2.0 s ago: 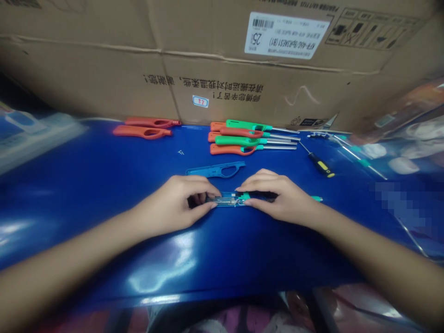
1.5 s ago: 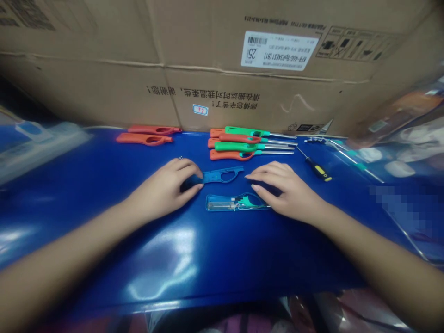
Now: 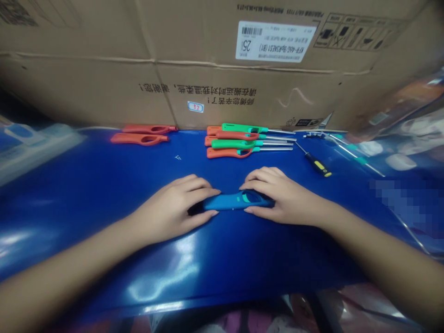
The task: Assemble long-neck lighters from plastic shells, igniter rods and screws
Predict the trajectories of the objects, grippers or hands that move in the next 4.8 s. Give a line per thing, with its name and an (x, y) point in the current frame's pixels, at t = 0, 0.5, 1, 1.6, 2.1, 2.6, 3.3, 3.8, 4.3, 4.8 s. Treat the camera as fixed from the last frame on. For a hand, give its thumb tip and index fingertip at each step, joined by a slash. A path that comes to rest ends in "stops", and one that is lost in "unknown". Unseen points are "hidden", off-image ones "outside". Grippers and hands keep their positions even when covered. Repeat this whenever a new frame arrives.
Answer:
blue plastic shell half: (233, 200) (233, 200) (232, 198) (230, 200) (228, 199) (231, 204) (223, 194) (217, 178) (226, 191) (220, 198)
blue lighter body with metal neck: (236, 205) (235, 205) (234, 202) (233, 203) (233, 200) (234, 206) (230, 196) (225, 178) (232, 191) (228, 197)
left hand: (215, 211)/(224, 196) (217, 211)/(222, 197) (216, 209)/(219, 194) (219, 211)/(220, 201) (224, 200)/(225, 201) (227, 216)/(235, 204) (218, 207)/(226, 192) (205, 186)/(212, 177) (214, 201)/(221, 194) (221, 203)/(211, 216)
right hand: (248, 211)/(240, 193) (246, 209)/(239, 194) (250, 203)/(239, 193) (246, 205)/(238, 197) (243, 204)/(234, 192) (245, 205)/(237, 200) (251, 197)/(248, 193) (277, 175)/(274, 168) (257, 192)/(253, 187) (257, 198)/(249, 196)

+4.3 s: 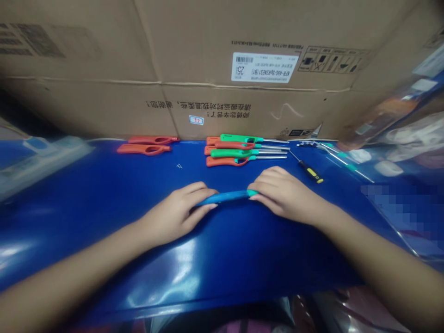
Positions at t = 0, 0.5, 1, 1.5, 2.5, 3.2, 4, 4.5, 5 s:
blue plastic shell half: (223, 196) (219, 202) (220, 204) (232, 196) (236, 203) stops
blue lighter body with metal neck: (229, 196) (226, 201) (227, 203) (238, 195) (241, 203) stops
black and yellow screwdriver: (307, 168) (307, 168) (307, 168) (307, 168) (300, 131) (190, 175) (241, 170) (245, 176) (246, 177)
tiny metal screw: hidden hidden hidden hidden hidden (170, 168) (210, 179) (212, 189) (211, 192)
left hand: (213, 206)/(220, 200) (220, 208)/(210, 220) (217, 212)/(221, 210) (213, 210)/(217, 193) (211, 216)/(218, 200) (212, 222)/(217, 204) (218, 214)/(221, 194) (211, 191)/(216, 189) (210, 194)/(211, 197)
right hand: (253, 197)/(249, 193) (253, 203)/(246, 202) (251, 203)/(244, 202) (262, 187)/(264, 186) (302, 133)/(297, 134) (206, 173)/(203, 171) (257, 153)/(257, 163) (261, 158)/(256, 169) (264, 160)/(259, 169)

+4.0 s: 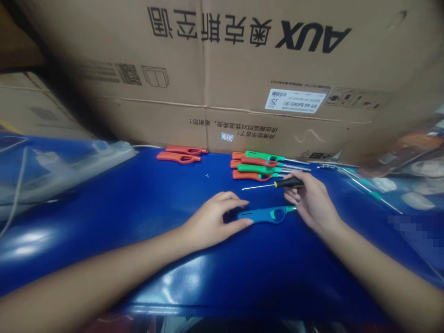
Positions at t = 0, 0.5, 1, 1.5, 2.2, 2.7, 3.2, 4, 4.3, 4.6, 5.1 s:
black and yellow screwdriver: (281, 184) (284, 190) (286, 191) (288, 193) (287, 194) (285, 194) (294, 190) (298, 189) (295, 196) (292, 201) (289, 202)
tiny metal screw: (243, 190) (246, 198) (245, 202) (247, 206) (248, 209) (247, 211) (250, 217) (252, 210) (254, 217) (254, 220) (254, 221)
left hand: (252, 222)/(252, 204) (248, 200)/(248, 200) (245, 203)/(244, 206) (247, 210)/(248, 212) (246, 212)/(250, 214) (247, 213)/(250, 214) (248, 220)/(252, 222) (247, 230)/(255, 207) (251, 233)/(260, 215) stops
right hand: (290, 171)/(288, 180) (294, 176)/(288, 185) (297, 178)/(292, 186) (297, 180)/(294, 187) (294, 182)/(291, 188) (291, 181)/(288, 188) (297, 184)/(305, 170) (284, 203)/(313, 167) (278, 213)/(314, 170) (276, 216)/(310, 178) (275, 219)/(306, 180)

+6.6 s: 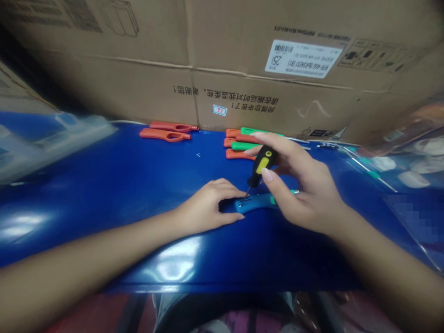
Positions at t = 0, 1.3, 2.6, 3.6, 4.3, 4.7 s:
black and yellow screwdriver: (260, 168) (277, 176) (281, 178) (281, 180) (279, 186) (276, 182)
right hand: (263, 176)/(254, 140) (291, 176)/(272, 144) (275, 183)/(271, 155) (277, 177)/(275, 153) (287, 185)/(273, 158) (296, 182)/(268, 153)

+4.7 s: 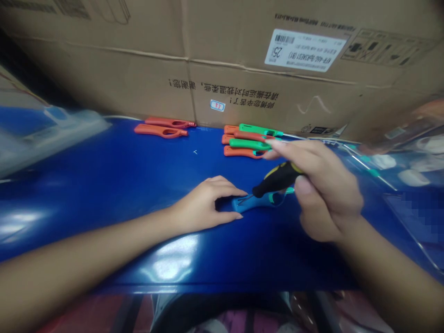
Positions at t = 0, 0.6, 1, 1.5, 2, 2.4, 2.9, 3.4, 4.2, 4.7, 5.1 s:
black and yellow screwdriver: (273, 180) (274, 182) (273, 182) (267, 178) (270, 177) (269, 177) (270, 181) (267, 186) (266, 179) (264, 183) (267, 182)
right hand: (295, 180)/(266, 150) (271, 189)/(265, 161) (281, 183)/(266, 157) (279, 177)/(264, 146) (272, 180)/(266, 143) (282, 178)/(263, 139) (268, 187)/(262, 164) (276, 185)/(259, 161) (283, 180)/(255, 146) (269, 190)/(248, 160) (265, 188)/(253, 159)

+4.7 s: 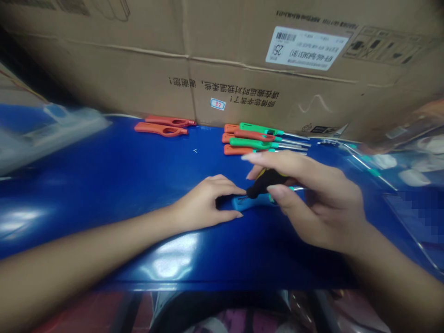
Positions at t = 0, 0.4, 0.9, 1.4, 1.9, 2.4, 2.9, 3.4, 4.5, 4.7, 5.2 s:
black and yellow screwdriver: (264, 181) (267, 180) (270, 182) (271, 183) (266, 177) (267, 181) (265, 174) (263, 176) (276, 170) (283, 172) (288, 177)
right hand: (269, 188)/(248, 158) (265, 186)/(253, 157) (259, 187)/(251, 152) (280, 182)/(255, 160) (282, 177)/(259, 144) (267, 187)/(255, 166) (279, 175)/(259, 145) (277, 178)/(254, 153) (285, 173)/(262, 145) (272, 179)/(265, 154) (285, 184)/(261, 154)

